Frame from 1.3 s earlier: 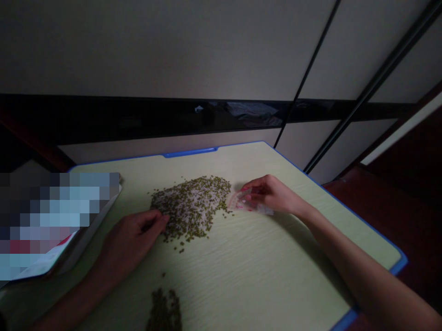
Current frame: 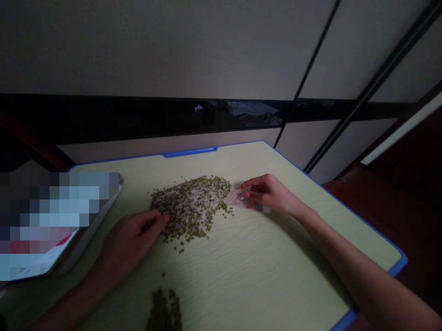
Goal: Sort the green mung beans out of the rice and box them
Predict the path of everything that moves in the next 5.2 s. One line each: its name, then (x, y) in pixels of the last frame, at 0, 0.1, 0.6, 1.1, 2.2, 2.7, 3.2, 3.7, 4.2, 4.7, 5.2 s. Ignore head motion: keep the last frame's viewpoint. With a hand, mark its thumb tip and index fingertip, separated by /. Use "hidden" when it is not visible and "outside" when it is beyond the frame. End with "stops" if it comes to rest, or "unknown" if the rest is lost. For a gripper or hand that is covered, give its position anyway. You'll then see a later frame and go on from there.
clear pink plastic protractor: (246, 200) (246, 199) (240, 198) (237, 197) (238, 200) (236, 199) (236, 197) (236, 200) (233, 205) (232, 212) (230, 221)
small bunch of green mung beans: hidden hidden hidden (224, 210) (224, 210) (224, 210) (224, 210) (224, 210) (223, 216) (223, 225) (222, 235)
right hand: (244, 196)/(238, 195) (244, 196)/(237, 195) (242, 195)/(236, 193) (242, 195)/(234, 194) (240, 197)/(233, 196) (239, 197)/(231, 195) (237, 194)/(231, 192) (238, 198)/(230, 197) (236, 201)/(226, 198) (234, 208)/(223, 205) (232, 216)/(224, 216)

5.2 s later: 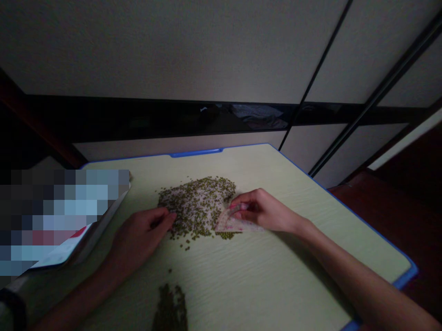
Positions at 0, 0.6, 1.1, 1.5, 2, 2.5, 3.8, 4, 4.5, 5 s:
clear pink plastic protractor: (235, 222) (227, 237) (217, 257) (266, 238) (244, 266) (211, 290) (234, 199) (233, 200) (233, 203) (232, 204)
small bunch of green mung beans: (227, 234) (223, 250) (220, 273) (223, 273) (222, 273) (197, 307) hidden hidden hidden hidden
right hand: (237, 217)/(229, 216) (227, 229)/(221, 231) (217, 249)/(209, 246) (261, 231)/(265, 229) (244, 255)/(249, 257) (211, 276)/(215, 274) (239, 193)/(236, 193) (237, 195)/(233, 195) stops

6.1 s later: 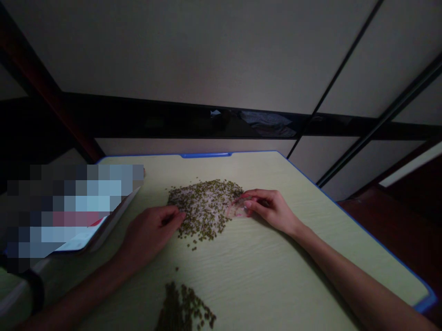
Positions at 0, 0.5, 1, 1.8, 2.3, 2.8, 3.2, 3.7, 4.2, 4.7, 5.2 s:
clear pink plastic protractor: (239, 209) (238, 210) (237, 211) (238, 215) (239, 220) (238, 216) (239, 220) (249, 234) (248, 236) (250, 229) (252, 223)
right hand: (243, 203)/(237, 201) (243, 204)/(237, 201) (243, 206)/(236, 204) (242, 211)/(236, 210) (242, 214)/(238, 216) (243, 211)/(239, 212) (243, 217)/(239, 217) (243, 233)/(255, 227) (243, 233)/(253, 228) (247, 225)/(254, 221) (249, 220)/(255, 217)

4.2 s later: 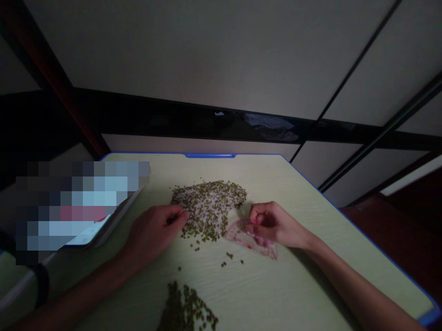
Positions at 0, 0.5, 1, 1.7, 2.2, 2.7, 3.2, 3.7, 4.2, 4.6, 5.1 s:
clear pink plastic protractor: (251, 238) (254, 231) (255, 226) (253, 227) (255, 225) (253, 224) stops
right hand: (247, 236)/(257, 230) (250, 228)/(258, 224) (253, 222)/(259, 220) (248, 225)/(256, 222) (253, 220)/(259, 218) (249, 219)/(254, 219) (251, 212)/(255, 213) (248, 213)/(248, 215) (248, 213)/(245, 215) (249, 218)/(246, 220) (246, 216)/(243, 219)

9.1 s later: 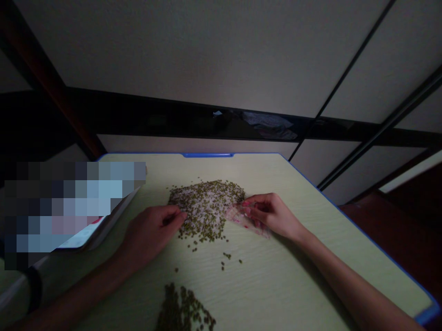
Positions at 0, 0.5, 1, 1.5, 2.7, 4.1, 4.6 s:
clear pink plastic protractor: (247, 219) (249, 221) (247, 223) (248, 227) (247, 231) (245, 225) (245, 227)
right hand: (244, 211)/(240, 212) (244, 214)/(240, 218) (240, 215)/(237, 218) (242, 220)/(238, 224) (242, 224)/(238, 227) (240, 219)/(235, 222) (241, 222)/(236, 225)

